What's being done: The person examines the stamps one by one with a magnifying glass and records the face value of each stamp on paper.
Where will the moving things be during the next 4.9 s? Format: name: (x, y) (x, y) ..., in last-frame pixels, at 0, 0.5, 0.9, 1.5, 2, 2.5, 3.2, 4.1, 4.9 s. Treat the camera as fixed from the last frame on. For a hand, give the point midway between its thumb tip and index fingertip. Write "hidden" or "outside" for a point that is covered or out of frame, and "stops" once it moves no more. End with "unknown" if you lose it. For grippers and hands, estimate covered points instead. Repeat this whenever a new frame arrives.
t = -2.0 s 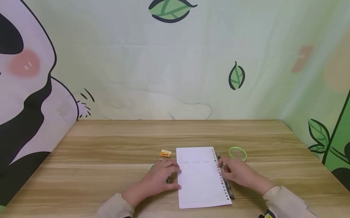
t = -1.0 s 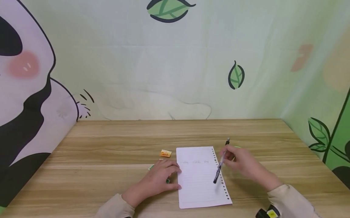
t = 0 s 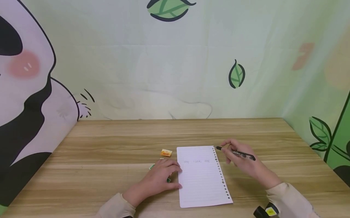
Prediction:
black and clear pen: (235, 153) (232, 150) (231, 148) (216, 152) (211, 158) (210, 161) stops
right hand: (215, 145) (212, 145) (208, 146) (194, 149) (187, 154) (188, 158) (190, 160) (190, 160) (192, 160)

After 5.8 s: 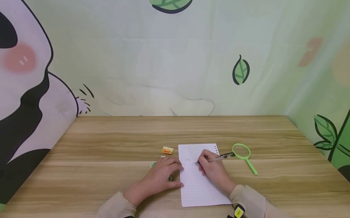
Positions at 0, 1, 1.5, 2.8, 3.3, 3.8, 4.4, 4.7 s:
black and clear pen: (215, 159) (217, 158) (217, 158) (217, 158) (217, 157) (219, 155) (222, 153) (225, 150)
right hand: (196, 157) (197, 156) (197, 156) (197, 156) (199, 156) (200, 153) (202, 150) (205, 148)

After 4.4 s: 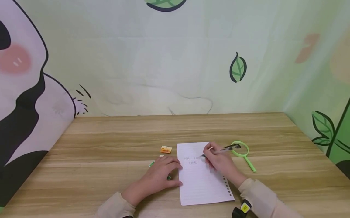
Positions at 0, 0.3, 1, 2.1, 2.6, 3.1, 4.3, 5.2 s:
black and clear pen: (220, 151) (223, 149) (229, 150) (231, 157) (233, 161) (232, 164) (229, 170) (227, 171)
right hand: (200, 148) (203, 147) (208, 146) (220, 146) (225, 141) (224, 144) (216, 148) (215, 150)

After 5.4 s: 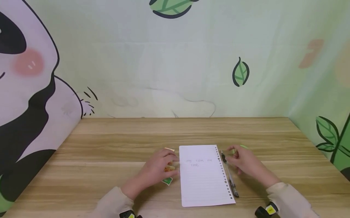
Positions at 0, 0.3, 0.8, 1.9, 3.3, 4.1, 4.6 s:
green magnifying glass: (245, 157) (245, 157) (245, 157) (244, 159) (223, 130) (187, 138) (179, 148)
left hand: (177, 162) (173, 155) (168, 146) (167, 149) stops
right hand: (221, 151) (229, 148) (238, 154) (242, 162) (226, 135) (194, 141) (187, 148)

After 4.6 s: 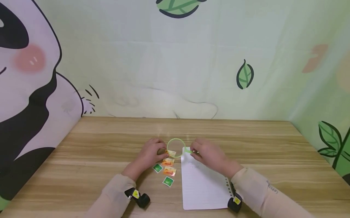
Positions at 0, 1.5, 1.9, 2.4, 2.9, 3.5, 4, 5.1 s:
green magnifying glass: (182, 150) (187, 147) (200, 142) (216, 142) (232, 146) (244, 159) (246, 164) (245, 163)
left hand: (167, 150) (168, 149) (170, 149) (179, 153) (185, 165) (186, 173) stops
right hand: (189, 150) (193, 150) (204, 147) (218, 147) (232, 152) (242, 163) (243, 167) (235, 157)

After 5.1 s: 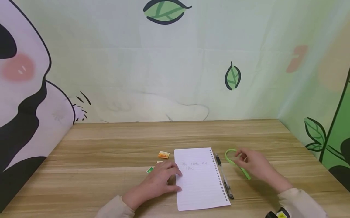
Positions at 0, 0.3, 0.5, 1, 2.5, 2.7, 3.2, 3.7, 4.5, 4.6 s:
black and clear pen: (224, 176) (224, 176) (224, 176) (225, 177) (217, 159) (216, 157) (223, 146) (223, 148) (218, 155) (218, 155)
right hand: (227, 156) (219, 158) (217, 159) (212, 163) (213, 151) (211, 150) (208, 148) (206, 148) (198, 154) (197, 154)

